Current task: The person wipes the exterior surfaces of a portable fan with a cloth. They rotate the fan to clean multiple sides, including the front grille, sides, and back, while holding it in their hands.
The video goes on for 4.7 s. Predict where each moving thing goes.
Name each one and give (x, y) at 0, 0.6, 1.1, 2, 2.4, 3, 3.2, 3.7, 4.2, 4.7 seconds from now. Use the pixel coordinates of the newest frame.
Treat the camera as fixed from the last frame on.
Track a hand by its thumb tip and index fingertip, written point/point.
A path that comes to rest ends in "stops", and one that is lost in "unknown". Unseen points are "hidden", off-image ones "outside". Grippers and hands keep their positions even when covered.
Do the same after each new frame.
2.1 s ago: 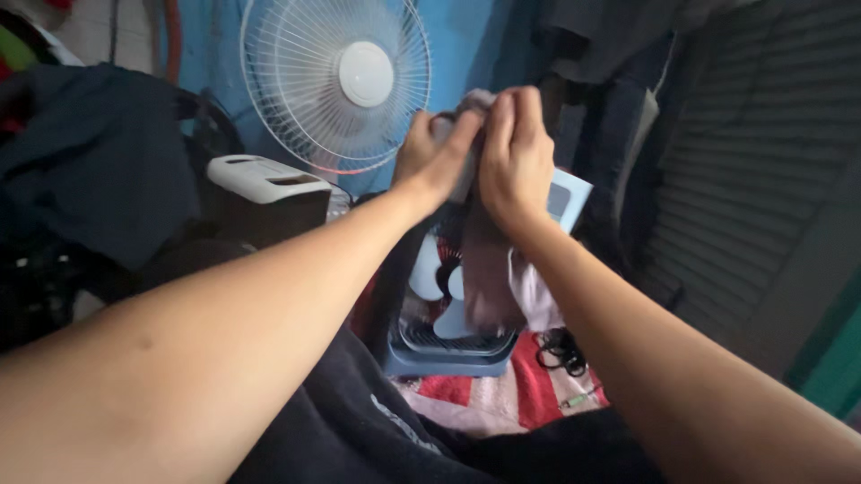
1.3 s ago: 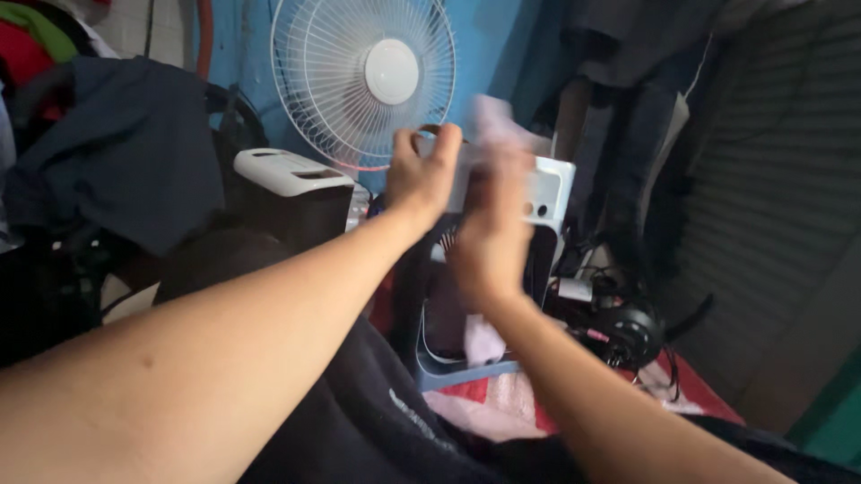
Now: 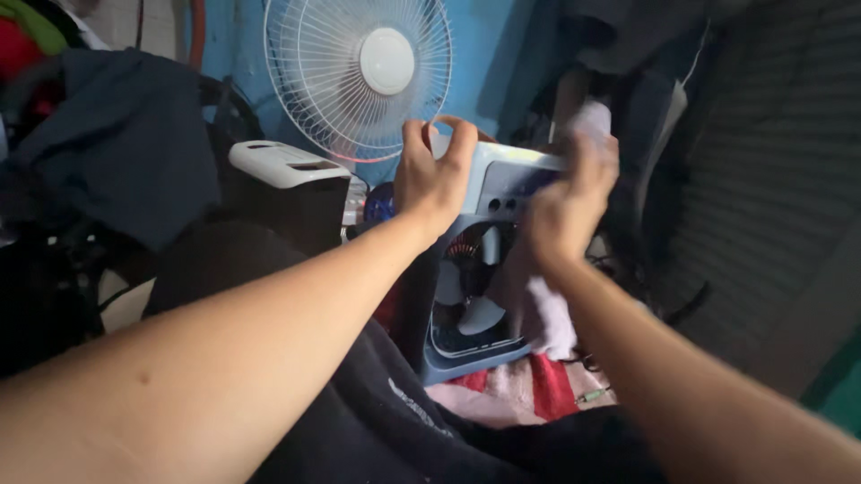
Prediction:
blue-grey portable fan with brown strap: (484, 249) (490, 243) (520, 241) (485, 278) (480, 271) (493, 274) (506, 280) (492, 259) (471, 282) (483, 268)
pale lilac cloth: (545, 282) (574, 222) (582, 248) (588, 340) (579, 326) (576, 326) (500, 325) (584, 337) (537, 366) (540, 324)
left hand: (465, 121)/(432, 129) (568, 151)/(534, 107) (568, 105)/(533, 118) (433, 190)/(435, 220) (418, 171)/(424, 194) (416, 174)/(427, 193) (419, 175)/(429, 200) (435, 179)/(429, 218) (411, 226)/(412, 246) (437, 234)/(438, 253)
right hand: (568, 174)/(574, 123) (636, 136)/(610, 142) (584, 70)/(579, 96) (528, 196)/(541, 191) (562, 189)/(575, 184) (592, 199)/(606, 190) (480, 188)/(493, 189) (598, 285)/(598, 266) (517, 284)/(513, 272) (507, 217)/(509, 220)

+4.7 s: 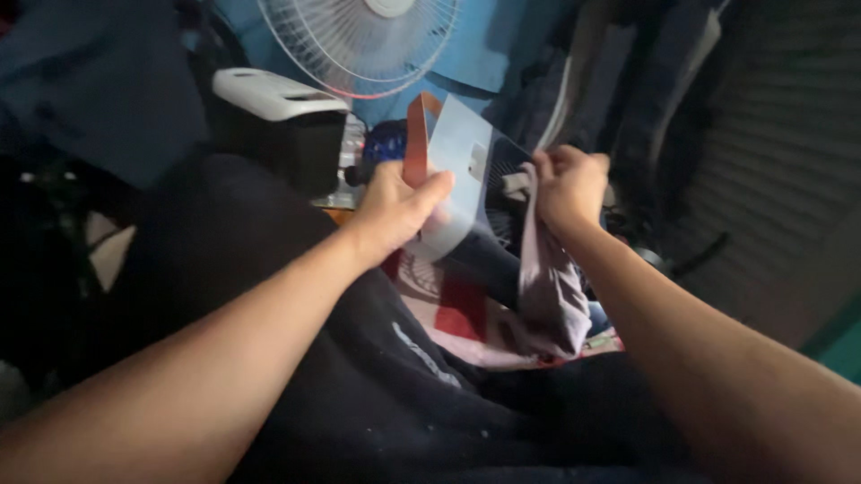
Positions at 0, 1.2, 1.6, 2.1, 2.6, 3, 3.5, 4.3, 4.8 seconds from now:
blue-grey portable fan with brown strap: (495, 215) (504, 228) (507, 220) (531, 213) (518, 230) (514, 229) (511, 223) (504, 245) (497, 252)
pale lilac cloth: (549, 276) (556, 279) (553, 274) (564, 277) (549, 270) (538, 309) (546, 298) (474, 339) (492, 319)
left hand: (448, 176)/(447, 197) (444, 207)/(456, 193) (448, 207)/(465, 190) (454, 214)/(468, 204) (455, 213)/(474, 192) (451, 210)/(464, 203) (453, 207)/(470, 193) (434, 181)/(440, 198) (444, 220)/(449, 221)
right hand: (523, 160)/(524, 164) (514, 193)/(465, 178) (523, 187)/(478, 174) (514, 136)/(498, 133) (498, 109)/(499, 105) (481, 182)/(485, 180) (496, 163)/(490, 155) (474, 227)/(482, 224) (502, 195)/(505, 187)

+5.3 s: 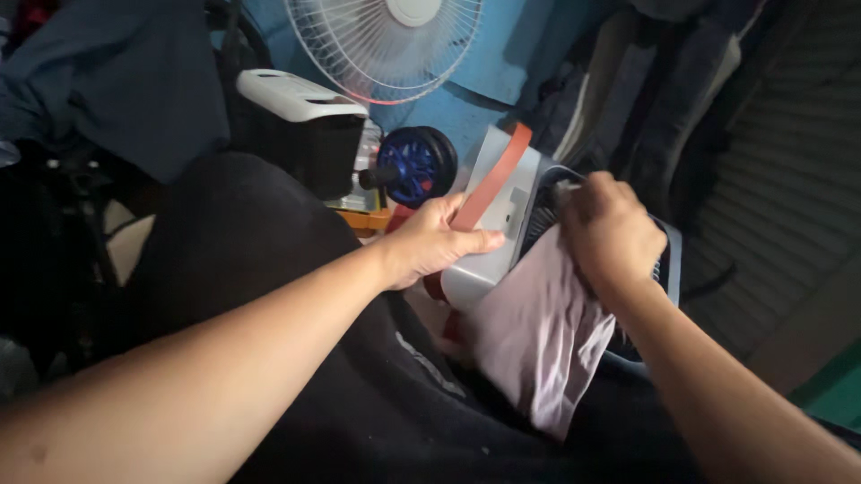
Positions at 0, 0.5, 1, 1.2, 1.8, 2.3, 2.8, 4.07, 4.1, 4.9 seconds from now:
blue-grey portable fan with brown strap: (552, 249) (569, 237) (585, 237) (588, 274) (561, 245) (558, 258) (537, 243) (566, 254) (566, 248) (534, 243)
pale lilac cloth: (541, 323) (508, 334) (530, 234) (540, 303) (556, 310) (529, 319) (541, 306) (495, 278) (499, 270) (576, 305)
left hand: (493, 239)/(494, 217) (482, 195)/(492, 188) (498, 187)/(510, 174) (514, 163)/(520, 173) (492, 125)/(499, 145) (472, 150)/(477, 164) (460, 141)/(470, 157) (470, 133)/(483, 149) stops
right hand: (560, 201)/(582, 203) (514, 174)/(523, 176) (537, 75)/(549, 76) (576, 157)/(596, 162) (518, 110)/(527, 118) (538, 160)/(551, 164) (568, 139)/(590, 154) (514, 139)/(528, 140) (537, 141)/(557, 146) (614, 162)/(638, 181)

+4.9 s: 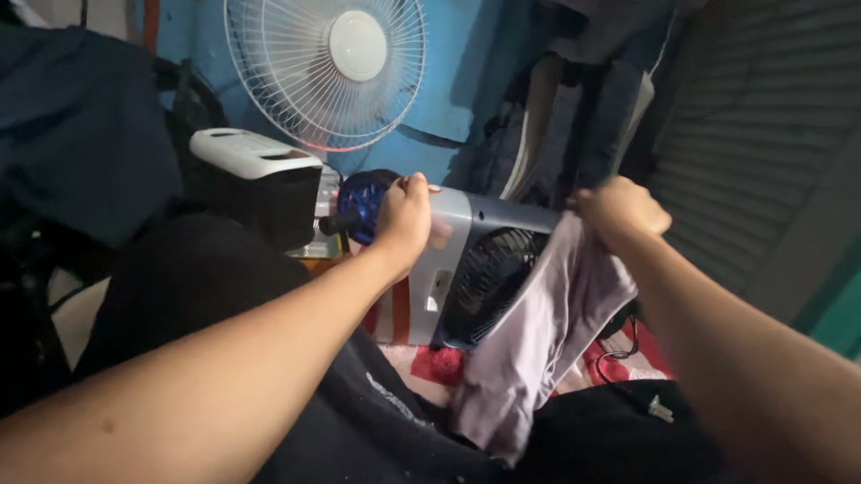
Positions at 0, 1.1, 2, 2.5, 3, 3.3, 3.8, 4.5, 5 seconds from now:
blue-grey portable fan with brown strap: (498, 269) (501, 258) (494, 270) (488, 270) (481, 268) (493, 268) (488, 274) (478, 267) (482, 273)
pale lilac cloth: (545, 323) (475, 361) (497, 356) (491, 350) (489, 377) (501, 354) (496, 366) (504, 364) (502, 371)
left hand: (421, 175)/(439, 191) (475, 231)/(471, 222) (466, 226)/(459, 213) (457, 225)/(455, 224) stops
right hand: (560, 188)/(585, 203) (546, 248)/(577, 232) (514, 270)/(510, 261) (509, 261)/(501, 252) (492, 281)/(480, 266) (497, 273)/(495, 265) (503, 233)/(503, 225) (547, 247)/(547, 245) (525, 242)/(523, 232)

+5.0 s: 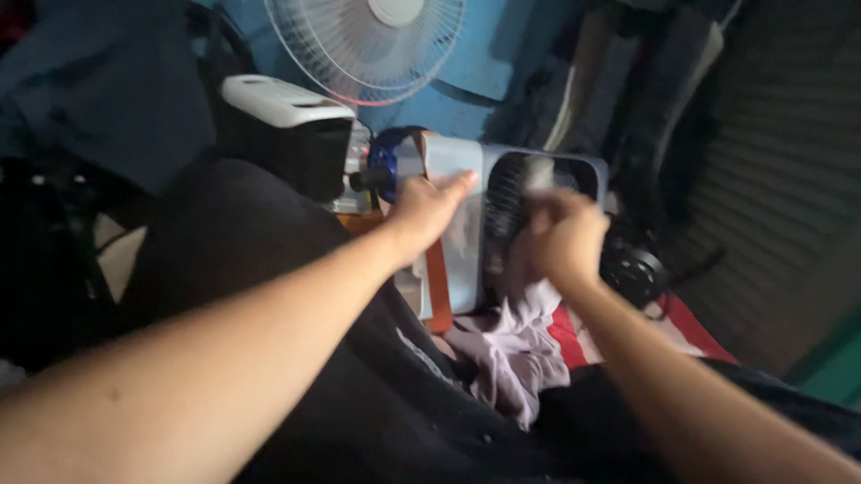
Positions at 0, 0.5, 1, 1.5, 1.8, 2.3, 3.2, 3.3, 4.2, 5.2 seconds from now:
blue-grey portable fan with brown strap: (500, 229) (501, 223) (509, 229) (506, 231) (512, 222) (502, 226) (514, 237) (501, 229) (518, 218) (530, 219)
pale lilac cloth: (514, 329) (514, 318) (522, 326) (518, 319) (520, 330) (515, 325) (516, 335) (510, 331) (507, 276) (579, 316)
left hand: (475, 174)/(477, 178) (472, 175)/(476, 180) (475, 173)/(479, 180) (478, 177)/(480, 183) (479, 178)/(482, 186) (474, 179)/(474, 184) (481, 182)/(478, 188) (477, 182)/(475, 189) (477, 83)/(470, 103) (488, 115)/(495, 144)
right hand: (548, 199)/(545, 188) (533, 205)/(529, 200) (577, 212)/(575, 200) (584, 223)/(579, 221) (575, 232)/(578, 229) (555, 206)/(558, 207) (566, 186)/(567, 194) (545, 198)/(547, 200) (509, 66)/(525, 86) (522, 107)/(526, 124)

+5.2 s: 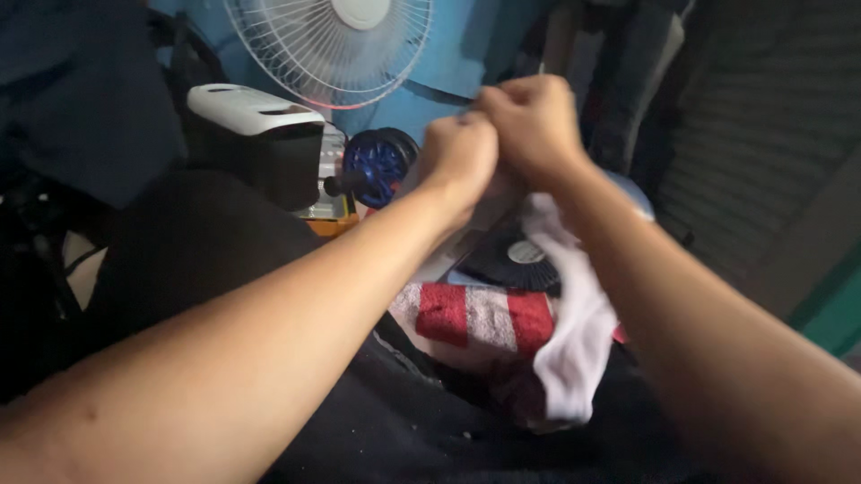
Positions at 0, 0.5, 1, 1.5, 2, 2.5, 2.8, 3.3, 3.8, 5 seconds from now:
blue-grey portable fan with brown strap: (518, 222) (505, 231) (471, 227) (506, 208) (505, 223) (493, 223) (512, 227) (539, 224) (505, 240) (524, 240)
pale lilac cloth: (568, 316) (589, 330) (559, 366) (544, 371) (526, 367) (518, 366) (537, 309) (520, 278) (545, 288) (535, 315)
left hand: (473, 122)/(481, 150) (430, 138)/(448, 171) (425, 207)/(428, 214) (442, 209)/(442, 207) (394, 177)/(387, 190) (379, 181)/(387, 189) (398, 191)/(407, 212) (454, 200)/(435, 225) (445, 167)/(438, 177) (446, 171)/(447, 179)
right hand: (506, 114)/(511, 130) (526, 161)/(532, 170) (569, 231)/(577, 241) (526, 277)/(527, 274) (435, 208)/(435, 203) (430, 245)/(428, 232) (453, 137)/(458, 123) (498, 76)/(489, 63) (592, 154)/(579, 147) (518, 164)/(518, 156)

